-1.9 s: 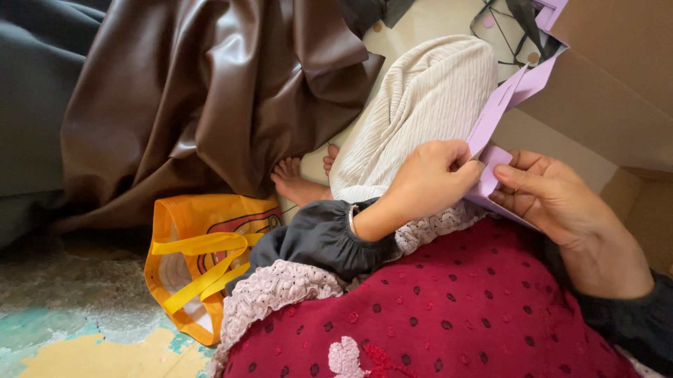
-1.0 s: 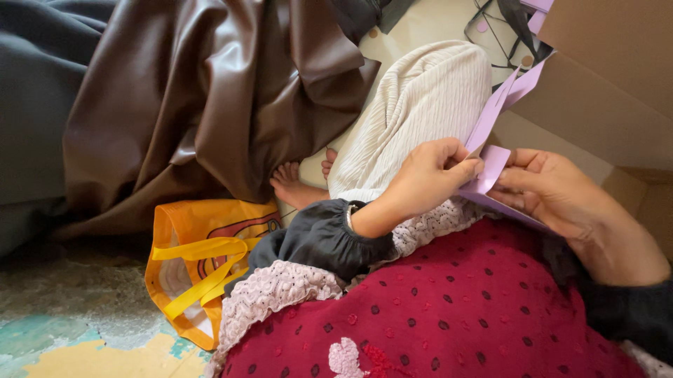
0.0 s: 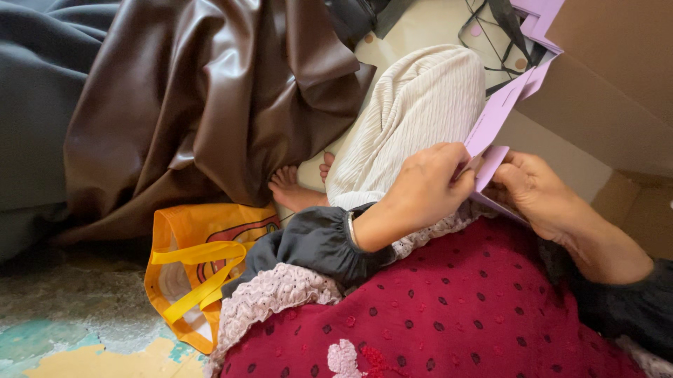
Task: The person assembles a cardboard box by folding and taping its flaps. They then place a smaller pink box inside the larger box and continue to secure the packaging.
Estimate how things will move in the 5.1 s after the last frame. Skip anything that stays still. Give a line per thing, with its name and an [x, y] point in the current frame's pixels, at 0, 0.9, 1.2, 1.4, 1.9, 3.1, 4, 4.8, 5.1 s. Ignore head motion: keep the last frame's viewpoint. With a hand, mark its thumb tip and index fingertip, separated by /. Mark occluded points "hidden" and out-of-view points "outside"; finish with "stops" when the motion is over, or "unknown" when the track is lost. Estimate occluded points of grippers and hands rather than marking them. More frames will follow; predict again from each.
pink cardboard box with brown interior: [591, 142] [600, 150] [602, 154] [599, 155] [602, 163] [612, 167] [620, 172] [620, 172] [625, 175]
left hand: [472, 170]/[463, 165] [476, 175]/[471, 169] [478, 173]/[472, 173] [481, 166]/[477, 173] [486, 159]/[471, 162] [496, 167]/[484, 167] [502, 189]/[484, 173] [493, 164]/[482, 165] [490, 164]/[483, 163]
right hand: [490, 165]/[472, 168] [488, 175]/[474, 168] [489, 176]/[475, 167] [489, 178]/[478, 167] [487, 177]/[480, 167] [492, 183]/[484, 174] [502, 164]/[488, 156] [502, 157]/[492, 148] [501, 163]/[489, 154]

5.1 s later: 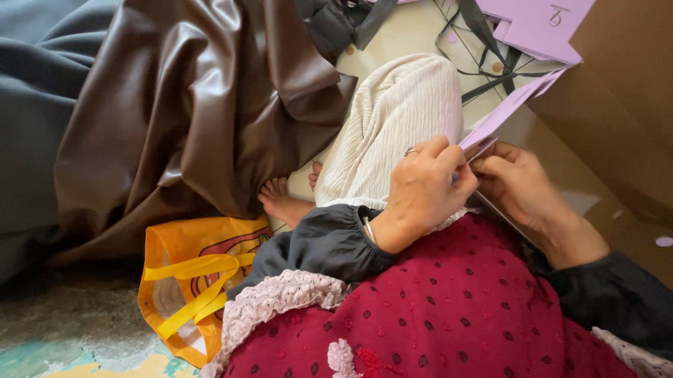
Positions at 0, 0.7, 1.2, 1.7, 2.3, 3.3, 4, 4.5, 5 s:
pink cardboard box with brown interior: [596, 168] [600, 168] [607, 165] [607, 165] [602, 156] [606, 168] [614, 180] [610, 171] [610, 167]
left hand: [466, 164]/[459, 164] [471, 162]/[467, 155] [482, 167]/[470, 153] [479, 157]/[471, 151] [479, 148]/[472, 146] [473, 162]/[476, 146] [507, 225]/[492, 173] [506, 169]/[499, 145] [508, 157]/[489, 144]
right hand: [482, 163]/[470, 155] [481, 162]/[472, 155] [485, 167]/[475, 156] [487, 159]/[475, 152] [480, 149]/[471, 145] [502, 237]/[505, 212] [557, 155]/[533, 148] [531, 166]/[516, 161] [525, 152]/[517, 153]

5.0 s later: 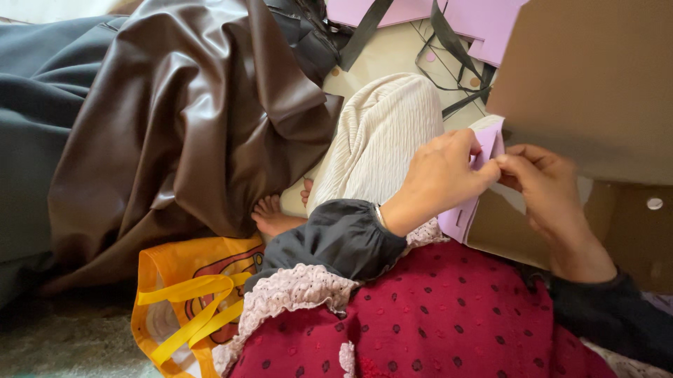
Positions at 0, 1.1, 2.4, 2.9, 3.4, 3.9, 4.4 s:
left hand: [491, 164]/[472, 154] [478, 162]/[478, 155] [489, 162]/[487, 159] [484, 159]/[479, 155] [489, 161]/[479, 159] [476, 152]/[472, 154] [477, 149]/[471, 150]

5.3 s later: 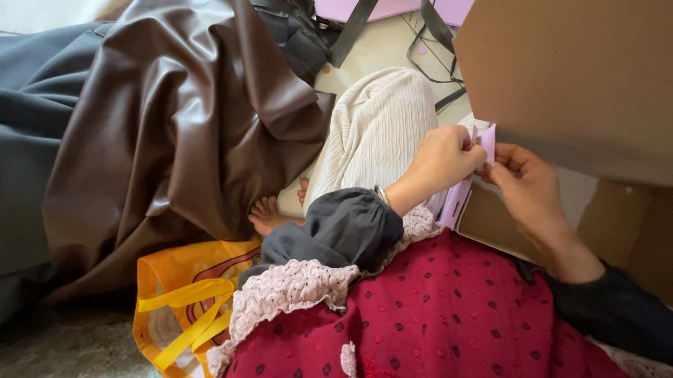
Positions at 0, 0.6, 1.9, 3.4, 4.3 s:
pink cardboard box with brown interior: [578, 166] [582, 170] [585, 167] [598, 164] [582, 169]
left hand: [481, 152]/[466, 155] [486, 148]/[472, 158] [492, 140]/[477, 148] [508, 156]/[486, 161] [484, 149]/[479, 151]
right hand: [495, 163]/[488, 151] [502, 164]/[496, 154] [512, 139]/[506, 142] [513, 151]/[501, 149] [504, 148]/[502, 155]

